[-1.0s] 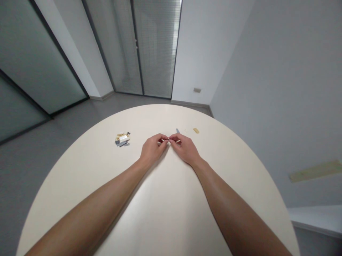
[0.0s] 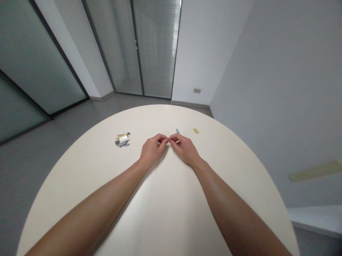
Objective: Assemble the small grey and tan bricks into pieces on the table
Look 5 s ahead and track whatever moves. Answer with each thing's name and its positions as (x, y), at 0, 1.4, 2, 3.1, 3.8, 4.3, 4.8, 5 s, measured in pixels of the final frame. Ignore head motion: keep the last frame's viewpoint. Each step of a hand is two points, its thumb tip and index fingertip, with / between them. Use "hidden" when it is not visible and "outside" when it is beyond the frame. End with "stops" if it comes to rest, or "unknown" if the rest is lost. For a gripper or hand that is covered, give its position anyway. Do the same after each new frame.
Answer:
small grey brick piece: (168, 139) (168, 140) (168, 140) (168, 140) (170, 137) (175, 137) stops
right hand: (171, 141)/(168, 141) (171, 142)/(169, 142) (171, 142)/(169, 142) (170, 141)/(167, 141) (174, 139)/(172, 139) (177, 139)/(175, 139) (178, 140)/(175, 137) (178, 140)/(177, 134)

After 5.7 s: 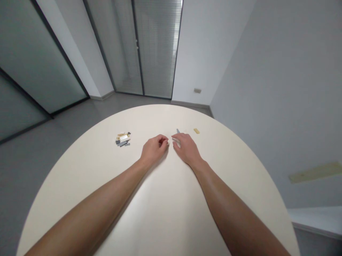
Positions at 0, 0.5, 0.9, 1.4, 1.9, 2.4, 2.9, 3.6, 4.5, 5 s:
white brick piece: (124, 138) (124, 138) (124, 138) (124, 138) (124, 138) (124, 138) hidden hidden (162, 141) (165, 143)
left hand: (166, 141)/(168, 142) (166, 141)/(168, 142) (166, 141)/(168, 142) (166, 141)/(168, 142) (167, 141)/(168, 142) (162, 143)/(163, 140) (132, 137)/(133, 135) (131, 135)/(134, 134) (162, 145)/(166, 138) (166, 140)/(166, 139)
right hand: (174, 142)/(171, 138) (173, 143)/(172, 134) (173, 143)/(172, 135) (172, 143)/(173, 135) (172, 144)/(171, 136) (172, 144)/(171, 137) (173, 144)/(172, 138) (172, 144)/(171, 137) (172, 144)/(171, 137) (168, 146)/(166, 145)

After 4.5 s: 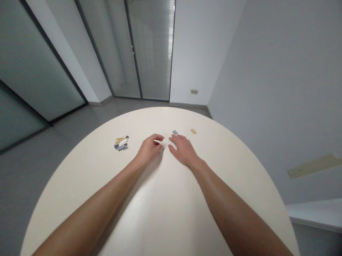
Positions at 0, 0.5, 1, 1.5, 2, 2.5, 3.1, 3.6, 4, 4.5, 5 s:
white brick piece: (160, 143) (163, 144) (165, 143) (167, 142) (168, 141) (168, 140) (165, 141) (164, 141) (164, 142) (165, 142) (168, 141)
left hand: (160, 146)/(164, 140) (164, 142)/(164, 141) (164, 141)/(165, 140) stops
right hand: (170, 145)/(169, 139) (166, 147)/(164, 147) (168, 143)/(167, 143) (168, 143)/(167, 143) (169, 141)/(167, 140) (169, 141)/(168, 139) (169, 144)/(165, 137) (168, 145)/(164, 136) (168, 145)/(163, 137) (168, 145)/(164, 139) (168, 144)/(166, 145)

